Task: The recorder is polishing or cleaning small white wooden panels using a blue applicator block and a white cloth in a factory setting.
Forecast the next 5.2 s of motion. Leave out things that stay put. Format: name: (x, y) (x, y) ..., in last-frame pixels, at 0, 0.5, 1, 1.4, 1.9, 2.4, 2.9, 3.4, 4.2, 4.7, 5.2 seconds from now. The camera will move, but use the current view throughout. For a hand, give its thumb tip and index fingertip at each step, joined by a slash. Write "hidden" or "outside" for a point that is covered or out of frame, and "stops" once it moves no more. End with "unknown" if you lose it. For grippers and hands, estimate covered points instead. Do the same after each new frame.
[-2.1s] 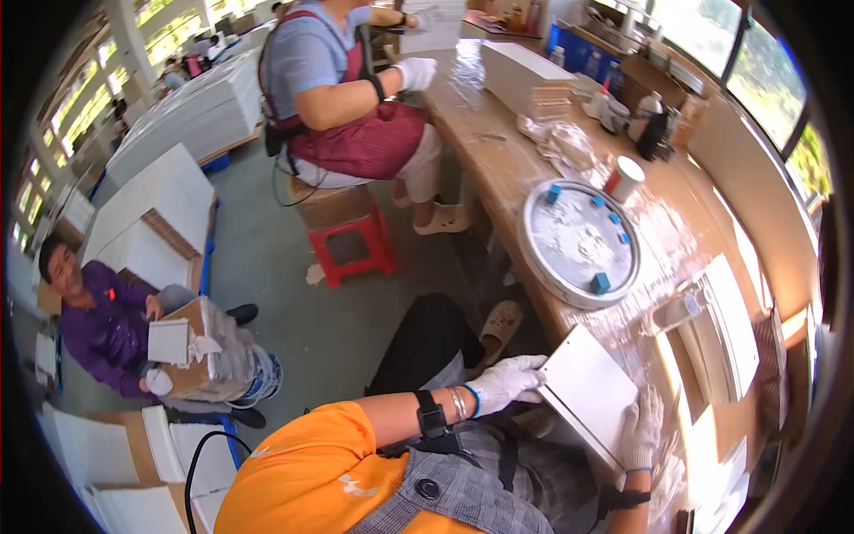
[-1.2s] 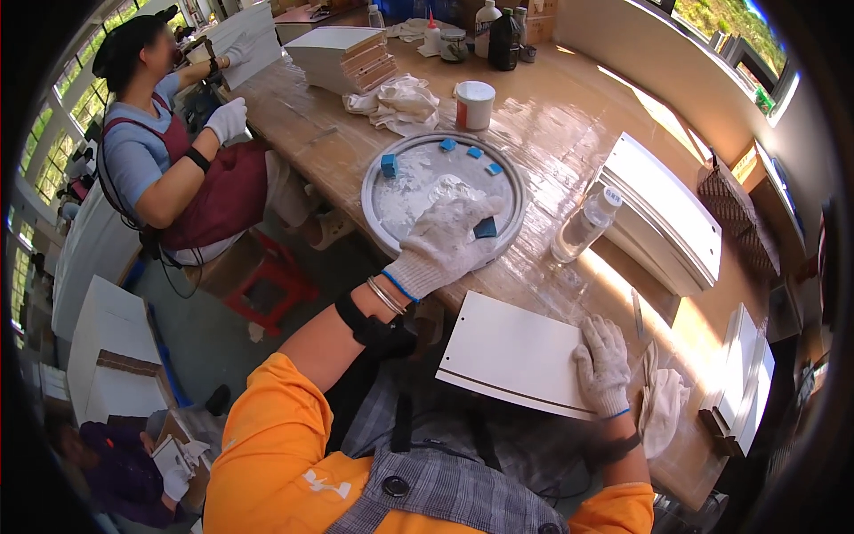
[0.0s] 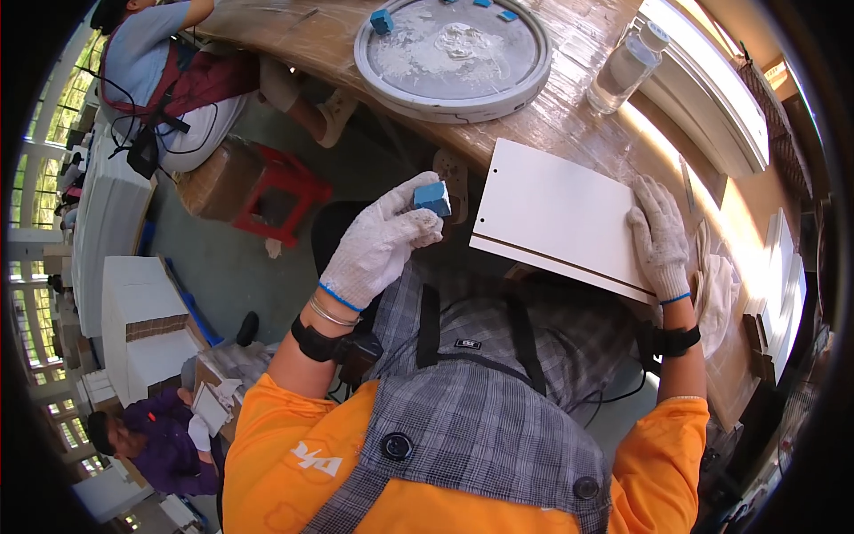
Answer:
blue applicator block: (432, 199) (450, 212) (459, 214) (458, 215) (456, 219) (458, 221) (451, 239) (448, 239) (449, 164) (466, 147) (477, 147)
left hand: (424, 202)/(437, 182) (454, 223)/(452, 186) (462, 226)/(465, 188) (462, 228)/(469, 188) (456, 231)/(469, 190) (459, 233)/(470, 191) (447, 250)/(460, 208) (447, 253)/(460, 215) (437, 168)/(439, 151) (462, 143)/(465, 129) (483, 160)/(478, 129)

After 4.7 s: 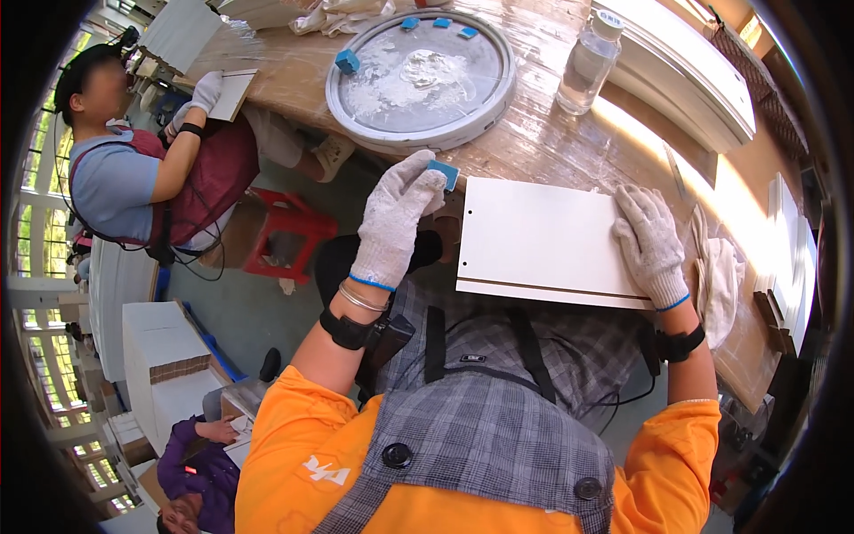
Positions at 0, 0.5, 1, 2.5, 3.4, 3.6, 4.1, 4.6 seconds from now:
white wooden panel with groove and holes: (554, 242) (551, 244) (551, 244) (566, 242) (516, 206) (509, 196) (534, 208) (550, 262)
blue applicator block: (442, 175) (455, 171) (460, 173) (428, 220) (700, 341) (703, 364) (707, 402) (693, 395)
left hand: (433, 174)/(437, 159) (459, 185)/(450, 156) (462, 183)/(458, 152) (411, 202)/(442, 197) (400, 219)/(400, 197) (398, 199)/(400, 200) (439, 198)/(454, 222) (472, 244)/(488, 233)
right hand: (622, 224)/(625, 190) (622, 226)/(624, 193) (621, 225)/(623, 191) (447, 237)/(435, 189) (687, 358)/(703, 318) (690, 380)/(710, 344) (699, 414)/(715, 388) (698, 407)/(703, 378)

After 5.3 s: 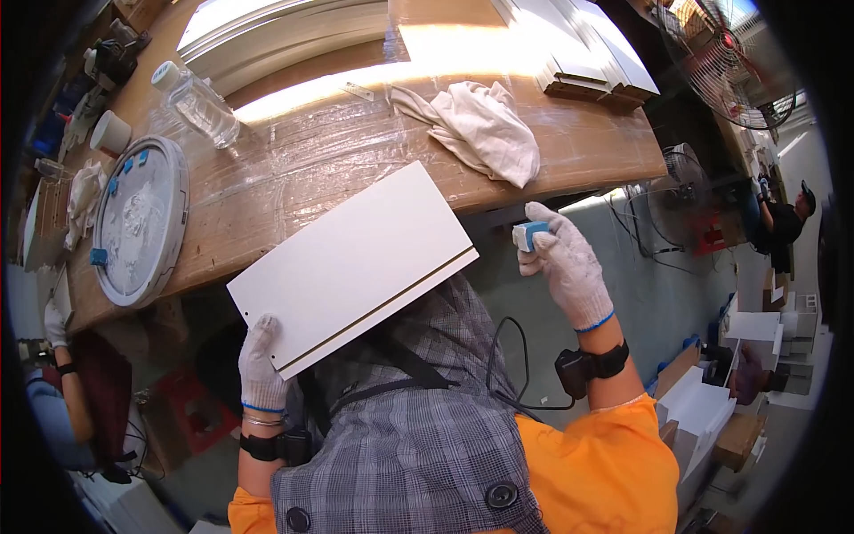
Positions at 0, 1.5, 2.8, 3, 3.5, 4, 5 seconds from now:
white wooden panel with groove and holes: (354, 267) (352, 267) (353, 268) (351, 267) (351, 266) (353, 267) (338, 256)
blue applicator block: (531, 236) (486, 244) (490, 241) (483, 245) (483, 244) (488, 240) (551, 226)
left hand: (265, 320)/(273, 306) (267, 318)/(274, 302) (265, 319)/(276, 306) (265, 317)/(274, 303) (267, 320)/(272, 303) (266, 320)/(274, 304) (279, 344)/(278, 320)
right hand: (547, 233)/(528, 207) (488, 261)/(488, 215) (494, 258)/(490, 215) (489, 261)/(485, 218) (490, 262)/(484, 217) (489, 257)/(489, 212) (555, 228)/(560, 201)

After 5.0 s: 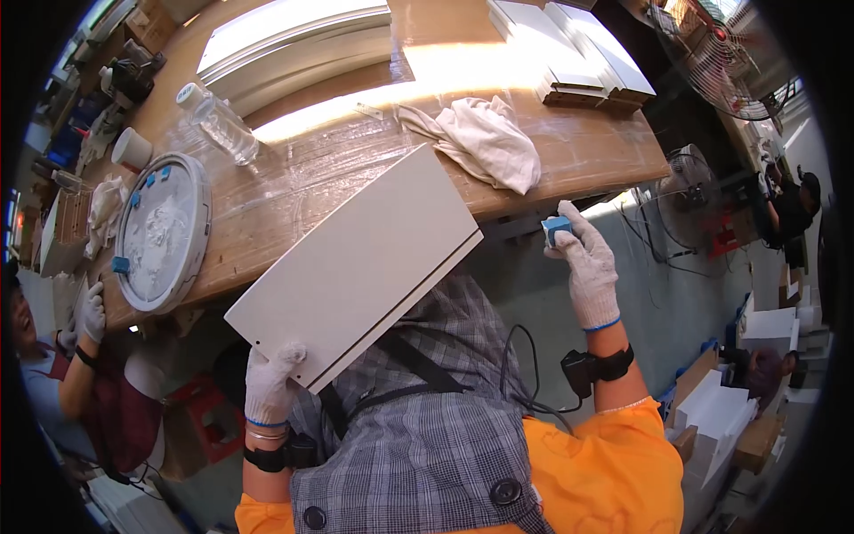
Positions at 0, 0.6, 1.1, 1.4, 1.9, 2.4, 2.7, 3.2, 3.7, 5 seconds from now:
white wooden panel with groove and holes: (355, 264) (367, 289) (361, 288) (358, 280) (358, 283) (359, 284) (360, 284) (360, 284) (359, 286) (335, 292)
blue applicator block: (556, 231) (552, 226) (530, 222) (515, 213) (407, 159) (402, 167) (398, 167) (409, 170) (404, 161) (334, 213)
left hand: (297, 346)/(297, 324) (310, 364)/(322, 342) (296, 360)/(284, 338) (283, 349)/(295, 332) (292, 341)/(298, 328) (293, 342)/(299, 331) (293, 343)/(298, 330) (297, 348)/(299, 329) (296, 346)/(299, 330) (293, 347)/(298, 319)
right hand: (560, 233)/(564, 207) (566, 222)/(553, 203) (553, 215)/(522, 204) (539, 201)/(510, 191) (415, 161)/(401, 133) (422, 164)/(388, 146) (421, 165)/(385, 148) (423, 179)/(398, 154) (420, 171)/(391, 147) (333, 202)/(323, 185)

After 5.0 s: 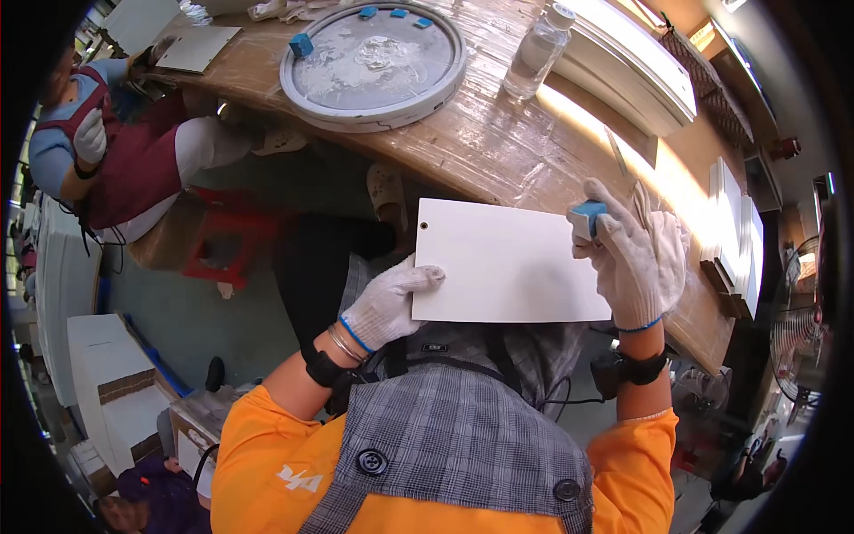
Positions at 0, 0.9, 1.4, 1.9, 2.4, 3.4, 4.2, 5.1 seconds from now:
white wooden panel with groove and holes: (514, 263) (499, 259) (498, 257) (493, 257) (496, 249) (507, 245) (506, 243) (496, 262)
blue applicator block: (587, 219) (442, 173) (442, 168) (442, 161) (481, 156) hidden hidden (399, 76)
left hand: (437, 272)/(451, 251) (464, 285)/(482, 238) (465, 285)/(480, 235) (463, 289)/(480, 239) (429, 231)/(465, 225) (468, 285)/(466, 224) (479, 291)/(476, 220) (443, 266)/(461, 254)
right hand: (606, 218)/(588, 190) (460, 180)/(426, 149) (474, 174)/(424, 149) (472, 167)/(420, 141) (497, 169)/(473, 125) (459, 325)/(412, 294) (456, 324)/(413, 298) (390, 133)/(393, 79)

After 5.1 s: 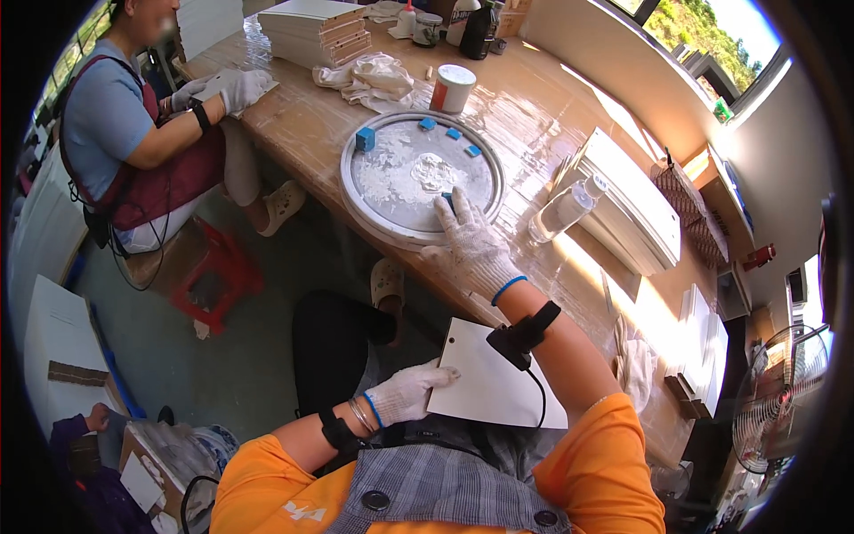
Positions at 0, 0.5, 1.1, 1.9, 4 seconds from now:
white wooden panel with groove and holes: (498, 375) (553, 371) (673, 521) (705, 389) (769, 402)
left hand: (453, 374)/(468, 364) (449, 365)/(461, 361) (547, 458)/(565, 467) (527, 322)/(546, 313) (546, 226)/(565, 240)
right hand: (430, 251)/(442, 201) (505, 384)/(496, 377) (620, 486)/(621, 482) (676, 416)/(677, 406) (619, 515)/(608, 506)

